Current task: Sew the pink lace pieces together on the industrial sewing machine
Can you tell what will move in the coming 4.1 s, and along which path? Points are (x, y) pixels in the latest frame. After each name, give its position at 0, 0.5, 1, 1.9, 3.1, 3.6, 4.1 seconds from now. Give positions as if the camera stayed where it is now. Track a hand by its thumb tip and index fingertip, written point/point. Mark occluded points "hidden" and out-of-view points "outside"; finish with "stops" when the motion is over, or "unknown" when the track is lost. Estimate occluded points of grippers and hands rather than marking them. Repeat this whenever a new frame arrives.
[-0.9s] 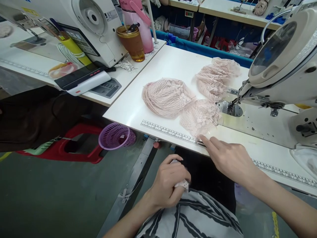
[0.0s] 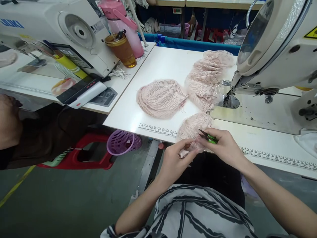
green and black thread snips: (209, 137) (208, 133) (206, 131) (222, 118) (257, 129) (283, 140) (281, 143)
small pink lace piece: (185, 153) (183, 165) (182, 166) (173, 165) (174, 165) (181, 167) (177, 145)
chain of pink lace pieces: (196, 128) (195, 132) (195, 132) (192, 128) (193, 127) (196, 127) (190, 122)
left hand: (198, 150)/(196, 145) (191, 141)/(191, 151) (190, 141)/(189, 150) (175, 134)/(177, 143) (179, 135)/(178, 145) (186, 134)/(185, 143) (186, 111)/(182, 119)
right hand: (197, 140)/(201, 143) (196, 135)/(202, 140) (197, 133)/(203, 139) (214, 118)/(208, 128) (248, 129)/(237, 131) (274, 138)/(261, 139) (275, 141)/(259, 139)

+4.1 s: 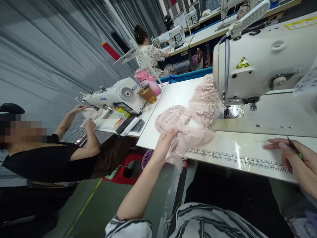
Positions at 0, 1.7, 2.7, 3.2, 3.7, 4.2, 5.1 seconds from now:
green and black thread snips: (295, 149) (304, 161) (254, 196) (277, 197) (287, 200) (280, 195) (265, 203)
small pink lace piece: (176, 155) (188, 162) (226, 199) (250, 207) (249, 208) (243, 197) (235, 188)
chain of pink lace pieces: (195, 136) (182, 96) stops
left hand: (180, 128)/(180, 135) (187, 131)/(200, 138) (220, 172)/(231, 170) (232, 190)/(235, 174) (228, 184)/(230, 192) (227, 177)/(227, 185) (235, 185)/(232, 187)
right hand: (282, 146)/(271, 146) (276, 159)/(271, 153) (237, 187)/(238, 195) (254, 185)/(252, 192) (261, 187)/(265, 201) (260, 184)/(259, 194) (245, 191)/(241, 188)

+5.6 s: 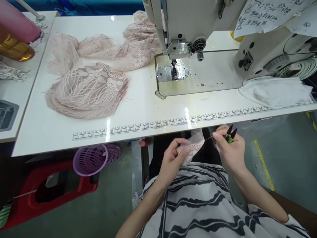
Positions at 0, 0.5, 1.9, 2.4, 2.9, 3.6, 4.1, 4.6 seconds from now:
green and black thread snips: (230, 135) (221, 139) (218, 142) (236, 135) (233, 136) (220, 139) (230, 133) (222, 136)
small pink lace piece: (192, 147) (196, 144) (196, 148) (193, 150) (196, 143) (201, 149) (203, 147) (199, 149)
left hand: (190, 147)/(189, 145) (200, 154)/(205, 144) (199, 150)/(199, 150) (190, 151)/(192, 156) (196, 149)/(197, 149) (199, 150)/(195, 155) (194, 151)/(195, 155) (199, 147)/(201, 150)
right hand: (214, 134)/(215, 138) (209, 144)/(209, 153) (208, 138)/(212, 148) (223, 137)/(225, 144) (218, 137)/(219, 142) (204, 142)/(220, 147) (212, 137)/(229, 145) (204, 140)/(221, 147)

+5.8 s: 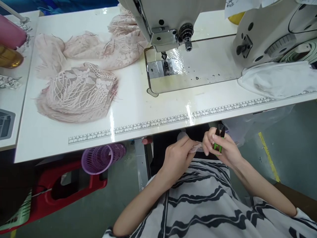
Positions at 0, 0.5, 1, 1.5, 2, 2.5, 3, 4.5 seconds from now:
green and black thread snips: (219, 139) (222, 138) (217, 147) (214, 143) (219, 141) (225, 142) (216, 149) (230, 143)
small pink lace piece: (196, 146) (194, 144) (199, 148) (192, 147) (194, 152) (191, 152) (191, 149) (186, 145)
left hand: (195, 146)/(198, 148) (199, 153)/(201, 156) (201, 150)/(197, 148) (181, 144)/(183, 149) (184, 145)/(182, 154) (193, 153)/(194, 155) (197, 155)/(196, 155) (185, 147)/(190, 148)
right hand: (211, 134)/(213, 144) (212, 141)/(217, 147) (203, 151)/(199, 138) (199, 146)/(202, 150) (205, 143)/(210, 152) (205, 143)/(205, 139) (199, 149)/(198, 151) (217, 141)/(218, 142)

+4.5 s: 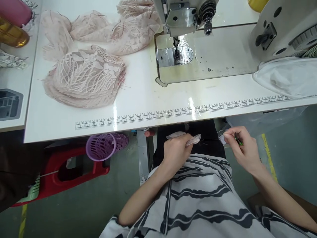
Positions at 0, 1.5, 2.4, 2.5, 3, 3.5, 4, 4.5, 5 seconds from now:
green and black thread snips: (238, 140) hidden (203, 136) (203, 136) (219, 139) (208, 146) (212, 136) (209, 146) (204, 145)
small pink lace piece: (191, 139) (191, 142) (187, 148) (188, 147) (185, 146) (183, 145) (194, 149) (193, 152) (194, 154)
left hand: (190, 141)/(195, 143) (203, 146)/(204, 136) (188, 146)/(186, 138) (191, 147)/(187, 139) (183, 151)/(186, 160) (188, 153)/(189, 161) (189, 152)/(192, 162) (190, 153)/(192, 162) (192, 153)/(195, 161)

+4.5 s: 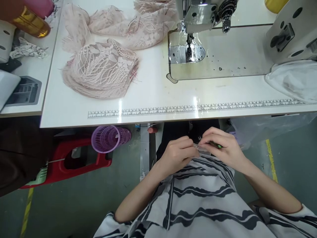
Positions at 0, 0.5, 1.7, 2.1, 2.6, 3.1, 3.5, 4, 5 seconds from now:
green and black thread snips: (215, 144) (211, 142) (216, 138) (213, 139) (217, 144) (216, 142) (232, 136) (230, 135) (214, 144)
small pink lace piece: (199, 149) (199, 151) (199, 154) (198, 153) (196, 154) (197, 149) (192, 143) (191, 143) (193, 151)
left hand: (196, 149)/(197, 159) (198, 150)/(200, 158) (190, 151)/(195, 160) (189, 152)/(196, 159) (197, 153)/(200, 150) (199, 151)/(200, 151) (190, 150)/(191, 153) (191, 149)/(192, 150) (193, 152)/(198, 152)
right hand: (203, 145)/(200, 147) (202, 141)/(202, 146) (205, 140)/(204, 146) (205, 142)/(207, 149) (209, 142)/(212, 149) (207, 139)/(211, 148) (221, 137)/(220, 142) (219, 138)/(217, 141) (204, 143)/(207, 153)

